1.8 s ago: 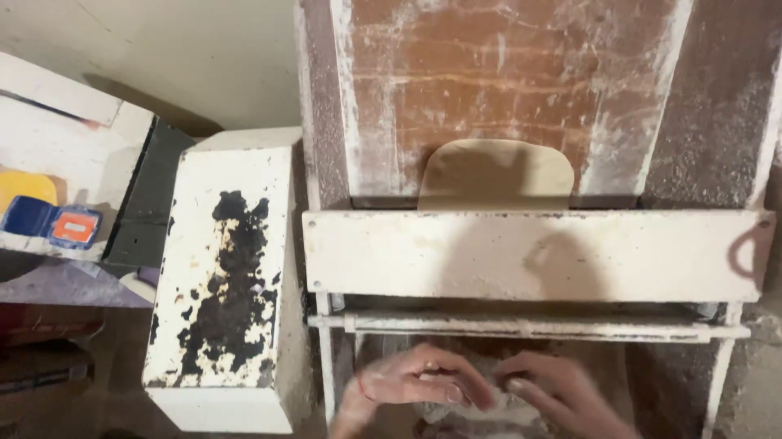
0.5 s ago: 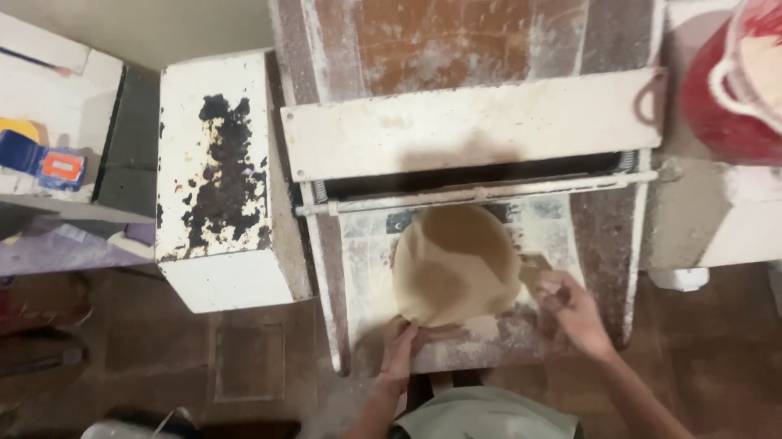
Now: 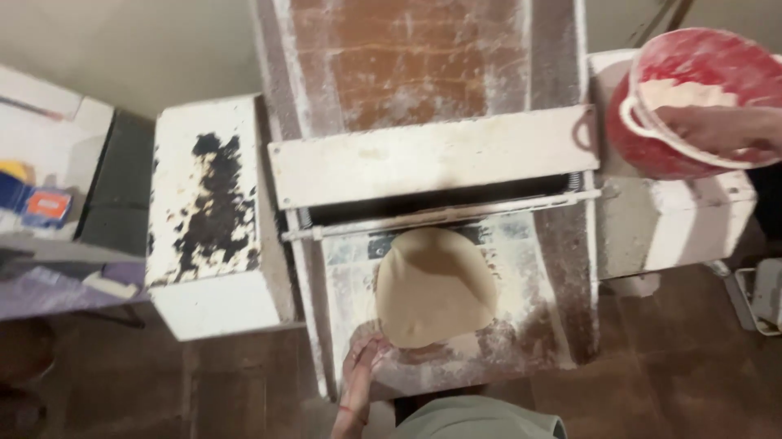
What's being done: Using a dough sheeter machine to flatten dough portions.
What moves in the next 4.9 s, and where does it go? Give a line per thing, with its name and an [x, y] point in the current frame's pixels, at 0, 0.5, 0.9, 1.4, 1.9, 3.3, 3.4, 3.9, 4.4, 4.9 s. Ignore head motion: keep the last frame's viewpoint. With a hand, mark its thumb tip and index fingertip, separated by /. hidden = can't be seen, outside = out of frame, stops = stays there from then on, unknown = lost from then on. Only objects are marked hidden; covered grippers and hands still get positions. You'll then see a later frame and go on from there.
large flattened dough sheet: [435, 287] [435, 287] [435, 287] [435, 287] [448, 281] [422, 20] [418, 31] [407, 64] [422, 121] [448, 266]
left hand: [372, 343]/[379, 336] [371, 342]/[376, 334] [360, 341]/[367, 334] [388, 291]/[381, 275] [419, 266]/[405, 260] outside outside [411, 128]/[421, 127] [384, 231]/[397, 219] [412, 301]/[410, 295]

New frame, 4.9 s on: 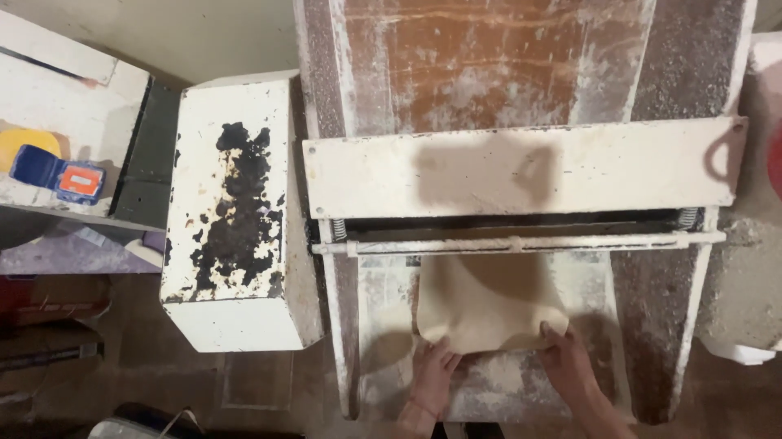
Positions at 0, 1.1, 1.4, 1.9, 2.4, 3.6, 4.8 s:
large flattened dough sheet: [489, 305] [499, 327] [554, 165] outside [483, 23] [475, 289] outside
left hand: [445, 340]/[443, 329] [450, 293]/[447, 271] [449, 139]/[487, 109] outside outside [432, 325]/[422, 316] outside
right hand: [549, 330]/[550, 322] [542, 292]/[538, 282] [724, 58]/[695, 52] outside outside [535, 290]/[534, 278] outside

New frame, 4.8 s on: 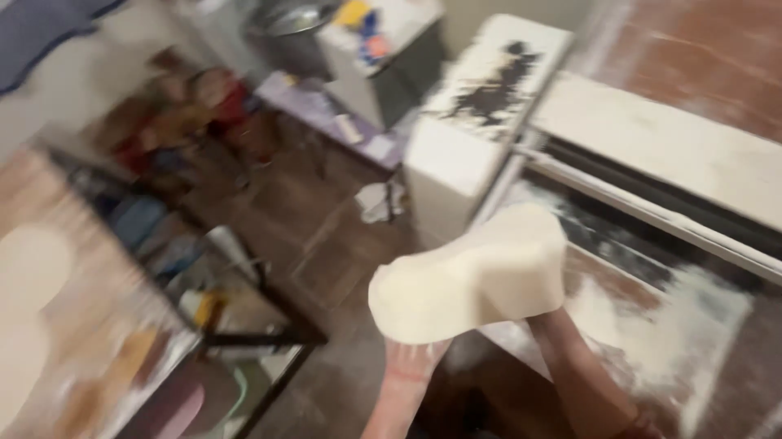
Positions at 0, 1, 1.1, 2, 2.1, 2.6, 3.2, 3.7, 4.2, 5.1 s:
large flattened dough sheet: [470, 278] outside outside outside outside outside outside outside outside hidden
small round dough portion: hidden outside outside outside outside outside outside outside [237, 389] [641, 311]
left hand: [467, 284]/[448, 265] [131, 391]/[141, 374] [106, 406]/[116, 387] outside outside outside outside outside [289, 382]/[288, 358] [618, 319]/[610, 300]
right hand: [439, 391]/[429, 382] outside outside [148, 249]/[133, 235] [172, 262]/[158, 246] [251, 356]/[246, 336] outside outside [313, 373]/[328, 352] [642, 322]/[666, 322]

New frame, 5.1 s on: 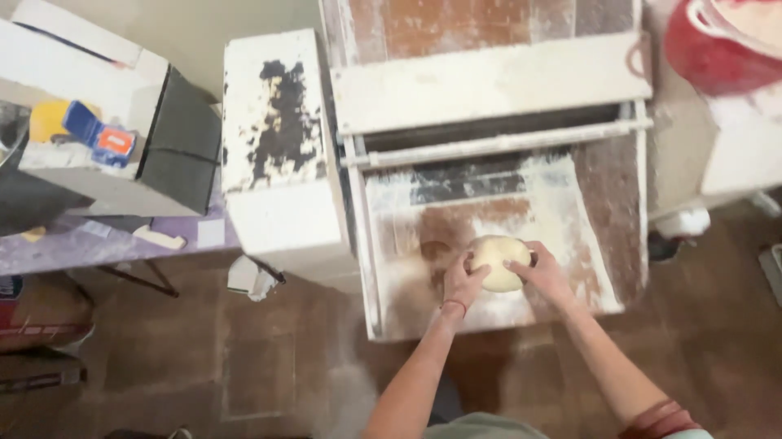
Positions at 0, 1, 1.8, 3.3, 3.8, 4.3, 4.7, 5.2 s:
small round dough portion: [500, 263] [479, 237] [483, 242] [483, 242] [483, 242] [483, 242] [471, 241] [475, 229]
sheeter adjustment lever: hidden [756, 208] [756, 208] [756, 208] [653, 184] [676, 191] hidden hidden
left hand: [491, 269]/[476, 254] [516, 269]/[485, 231] [437, 301]/[428, 286] [446, 263]/[442, 252] unknown
right hand: [507, 265]/[521, 247] [765, 62]/[762, 25] [653, 83]/[648, 77] outside [668, 221]/[681, 214] [681, 221]/[696, 209] [544, 254]/[543, 234] [491, 228]/[489, 217]

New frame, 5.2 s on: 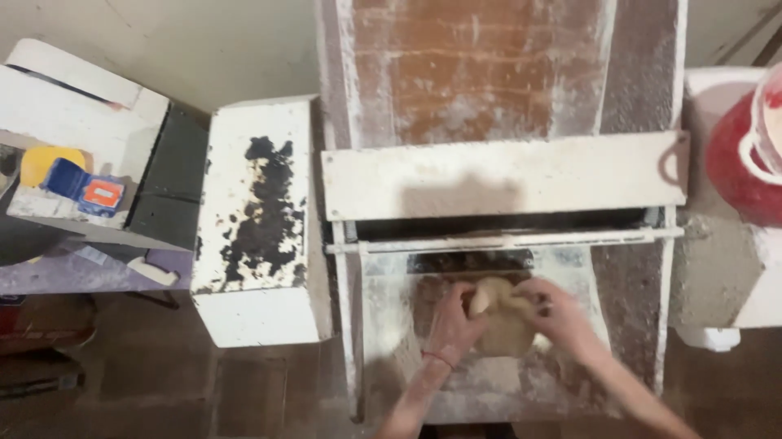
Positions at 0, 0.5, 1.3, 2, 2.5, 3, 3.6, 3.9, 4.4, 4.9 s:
small round dough portion: [501, 317] [465, 82] [477, 223] [482, 281] [501, 282] [611, 44] [464, 122] [461, 130] [477, 260] [474, 287]
left hand: [489, 308]/[476, 286] [461, 113]/[439, 75] [427, 274]/[422, 265] [452, 254]/[443, 251] [460, 290]/[478, 284] [524, 236]/[507, 192] [462, 288]/[457, 276] [451, 254]/[452, 248] [424, 266]/[436, 254] [430, 330]/[426, 317]
right hand: [518, 308]/[517, 292] [508, 90]/[511, 64] [532, 280]/[515, 282] [510, 252]/[511, 249] [523, 283]/[527, 272] [573, 17]/outside [426, 108]/[397, 94] [473, 282]/[465, 293] [532, 247]/[506, 240] [524, 332]/[528, 312]

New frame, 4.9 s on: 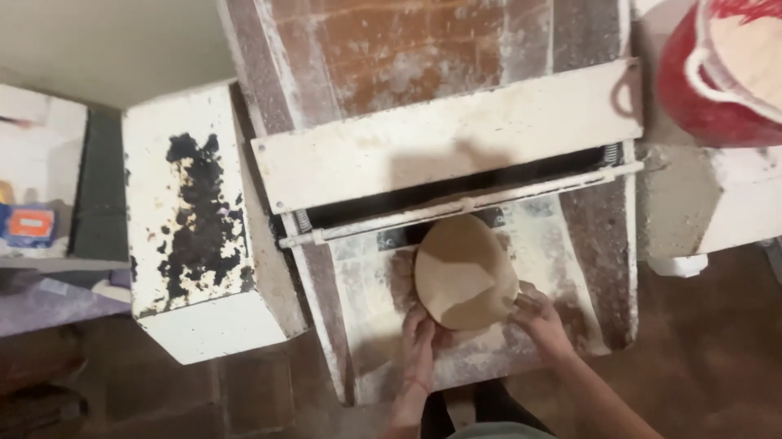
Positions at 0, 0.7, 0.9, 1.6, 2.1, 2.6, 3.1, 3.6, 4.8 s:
small round dough portion: [466, 273] [492, 273] [492, 273] [492, 273] [478, 266] [476, 281] [470, 124] [422, 12] [457, 220]
sheeter adjustment lever: hidden [755, 231] [677, 208] [698, 194] outside hidden hidden hidden hidden
left hand: [429, 320]/[424, 307] [397, 309]/[400, 299] [399, 298]/[408, 287] [397, 297]/[402, 287] [421, 273]/[413, 264] [455, 267]/[440, 254] [418, 152]/[418, 90] [369, 16]/outside [431, 234]/[430, 222]
right hand: [523, 308]/[525, 287] [739, 253]/[770, 231] [692, 240]/[706, 233] [715, 234]/[725, 220] [610, 302]/[607, 282] [486, 257]/[494, 235] [524, 73]/[535, 52] outside [508, 191]/[472, 186]

